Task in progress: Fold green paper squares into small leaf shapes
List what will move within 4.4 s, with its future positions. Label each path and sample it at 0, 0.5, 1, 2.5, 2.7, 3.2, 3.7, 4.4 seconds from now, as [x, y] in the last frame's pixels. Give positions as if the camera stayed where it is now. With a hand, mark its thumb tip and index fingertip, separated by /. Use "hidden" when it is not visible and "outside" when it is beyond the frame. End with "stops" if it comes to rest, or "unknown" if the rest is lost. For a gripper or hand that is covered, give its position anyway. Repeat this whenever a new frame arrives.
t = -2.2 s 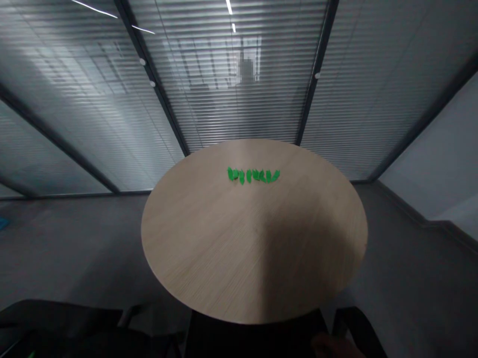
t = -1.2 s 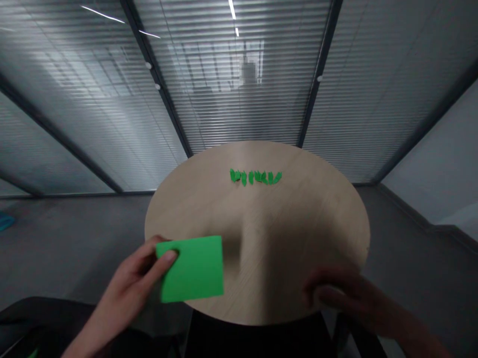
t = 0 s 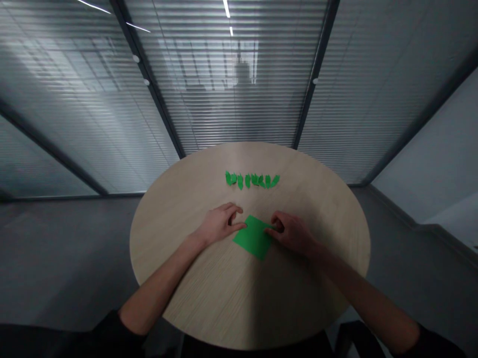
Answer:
green paper square: [255, 238] [256, 236] [256, 236] [256, 236] [256, 236] [258, 237] [260, 236] [257, 217]
left hand: [245, 223]/[240, 216] [237, 216]/[227, 228] [239, 216]/[229, 227] [242, 216]/[234, 224] [247, 218]/[245, 213] [256, 233]/[255, 218] [256, 231]/[253, 225] [255, 215]/[251, 217]
right hand: [268, 229]/[274, 227] [274, 217]/[281, 226] [277, 216]/[285, 226] [278, 215]/[288, 225] [278, 215]/[287, 225] [278, 216]/[287, 225] [270, 218]/[274, 223] [262, 217]/[263, 218]

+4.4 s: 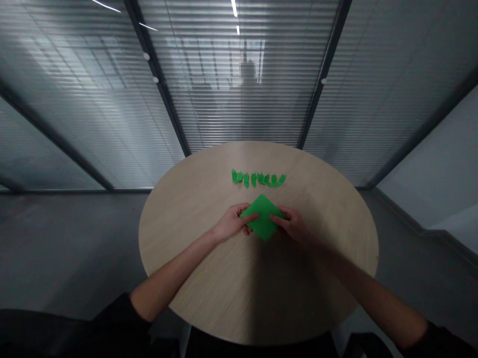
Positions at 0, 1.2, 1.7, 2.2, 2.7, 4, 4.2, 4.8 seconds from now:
green paper square: [263, 217] [263, 222] [264, 212] [261, 212] [258, 209] [264, 221] stops
left hand: [262, 215]/[257, 217] [259, 205]/[260, 203] [264, 214]/[257, 214] [263, 216]/[259, 211] [261, 212]/[258, 214] [266, 214]/[263, 219] stops

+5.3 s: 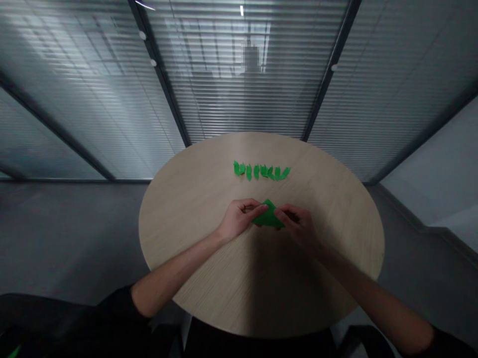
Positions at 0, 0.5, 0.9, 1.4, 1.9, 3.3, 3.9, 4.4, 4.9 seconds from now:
green paper square: [269, 215] [269, 215] [271, 218] [267, 224] [268, 226] [256, 221] stops
left hand: [271, 207]/[266, 214] [271, 207]/[265, 214] [272, 209]/[265, 217] [267, 212]/[261, 221] [264, 227]/[264, 225] [275, 253]/[258, 228] [276, 261]/[273, 237] [283, 266]/[278, 237] [279, 262]/[263, 230]
right hand: [274, 210]/[274, 220] [274, 211]/[274, 220] [273, 206]/[272, 210] [264, 209]/[267, 214] [262, 212]/[265, 216] stops

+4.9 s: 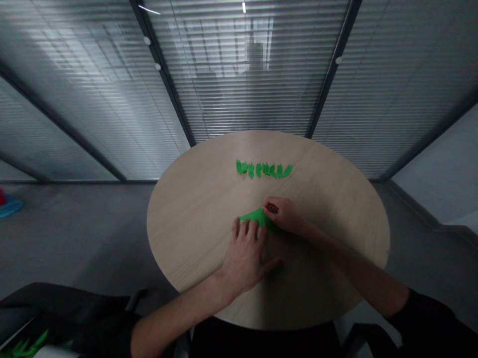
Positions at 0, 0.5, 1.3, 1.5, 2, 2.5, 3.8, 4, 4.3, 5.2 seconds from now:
left hand: [281, 259]/[265, 228] [273, 250]/[254, 226] [278, 260]/[272, 237] [281, 263]/[274, 236] [274, 256]/[268, 235] [278, 258]/[268, 235] [271, 251]/[261, 228] [269, 252]/[262, 228] [267, 252]/[261, 228] [277, 264]/[277, 237]

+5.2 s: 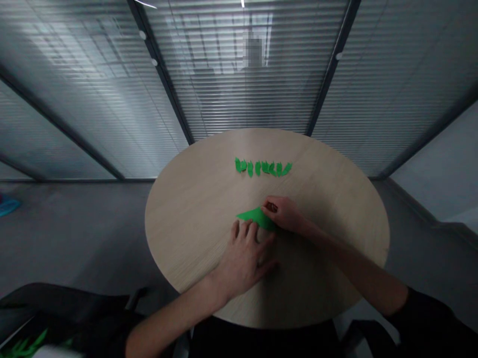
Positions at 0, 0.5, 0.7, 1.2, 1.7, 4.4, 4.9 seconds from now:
left hand: [277, 262]/[276, 235] [259, 216]/[249, 217] [255, 213]/[243, 222] [251, 210]/[238, 220] [255, 215]/[247, 222] unknown

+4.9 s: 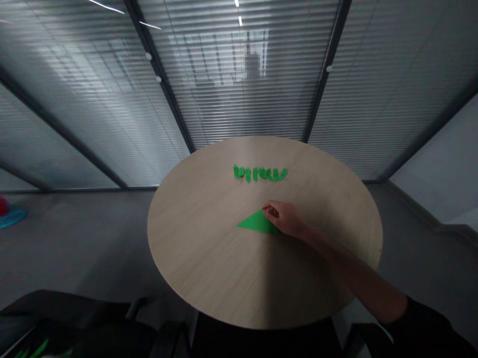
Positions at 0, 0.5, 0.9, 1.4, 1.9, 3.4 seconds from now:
green paper square: [259, 223] [259, 223] [260, 221] [258, 217] [259, 218] [260, 206]

